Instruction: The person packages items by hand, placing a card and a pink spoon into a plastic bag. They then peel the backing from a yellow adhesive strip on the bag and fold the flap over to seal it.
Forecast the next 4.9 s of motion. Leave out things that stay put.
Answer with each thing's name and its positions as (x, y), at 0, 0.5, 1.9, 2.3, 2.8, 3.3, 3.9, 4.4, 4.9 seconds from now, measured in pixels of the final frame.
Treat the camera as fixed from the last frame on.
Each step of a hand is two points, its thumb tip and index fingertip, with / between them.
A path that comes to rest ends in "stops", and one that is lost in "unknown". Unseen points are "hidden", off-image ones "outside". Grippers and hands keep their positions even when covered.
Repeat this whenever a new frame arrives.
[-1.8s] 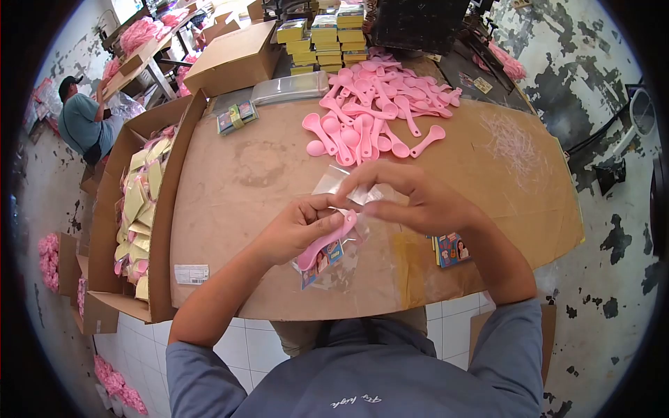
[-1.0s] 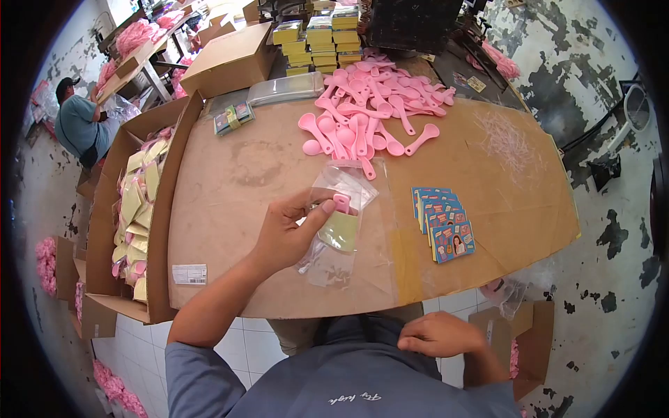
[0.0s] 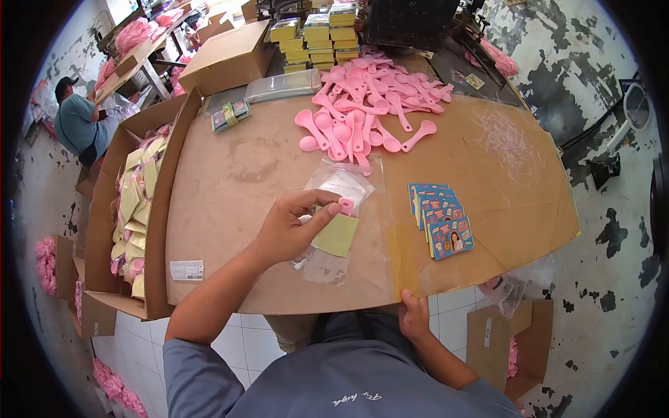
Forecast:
clear bag packed with card and pink spoon: (337, 231) (336, 237) (330, 237) (338, 223) (350, 215) (349, 219) (345, 222) (347, 222) (346, 212)
left hand: (336, 208)/(345, 205) (334, 202)/(343, 196) (328, 202)/(335, 187) (325, 190)/(332, 184) (326, 193)/(332, 182) (322, 198)/(332, 189) (321, 193)/(330, 186) (327, 196)/(331, 185) (322, 182)/(321, 161)
right hand: (401, 293)/(393, 283) (421, 314)/(414, 296) (509, 135)/(504, 125) (455, 137)/(449, 120) (363, 192)/(355, 180) (369, 187)/(359, 182) (366, 191)/(360, 188) (365, 193)/(362, 188) (361, 210)/(352, 173)

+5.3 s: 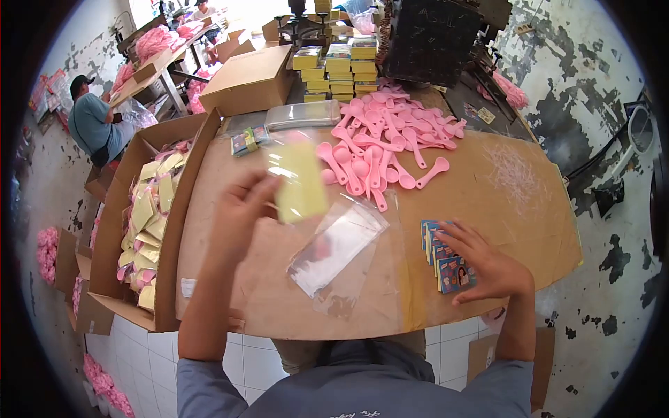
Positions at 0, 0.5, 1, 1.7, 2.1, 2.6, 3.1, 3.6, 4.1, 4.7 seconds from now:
clear bag packed with card and pink spoon: (297, 180) (141, 210) hidden hidden hidden hidden hidden hidden hidden hidden
stack of blue printed cards: (444, 257) (450, 246) (439, 212) (432, 198) stops
blue printed card: (456, 274) (454, 252) (437, 209) (432, 210) (433, 204) (390, 221) (370, 229) (350, 254) (353, 250) (356, 264)
clear plastic bag: (334, 248) (334, 248) (334, 248) (338, 247) (332, 253) (335, 255) (342, 253) (347, 258) (353, 253) (352, 268)
pink plastic spoon: (434, 171) (434, 171) (434, 171) (434, 171) (434, 171) (434, 171) (434, 171) (434, 171) (429, 172) (384, 215)
left hand: (272, 178)/(281, 179) (92, 231)/(91, 235) (340, 230)/(329, 202) (337, 218)/(333, 214) (347, 219)/(347, 201) (359, 233)/(355, 198) (358, 233)/(349, 191) (359, 244)/(360, 213) (360, 237)/(366, 216) (365, 244)/(371, 233)
right hand: (453, 303)/(440, 237) (452, 279)/(440, 217) (435, 232)/(430, 195) (417, 186)/(418, 173) (439, 198)/(438, 188) (394, 212)/(387, 200) (389, 222)/(384, 207) (387, 232)/(382, 226) (429, 178)/(424, 159) (391, 207)/(400, 174)

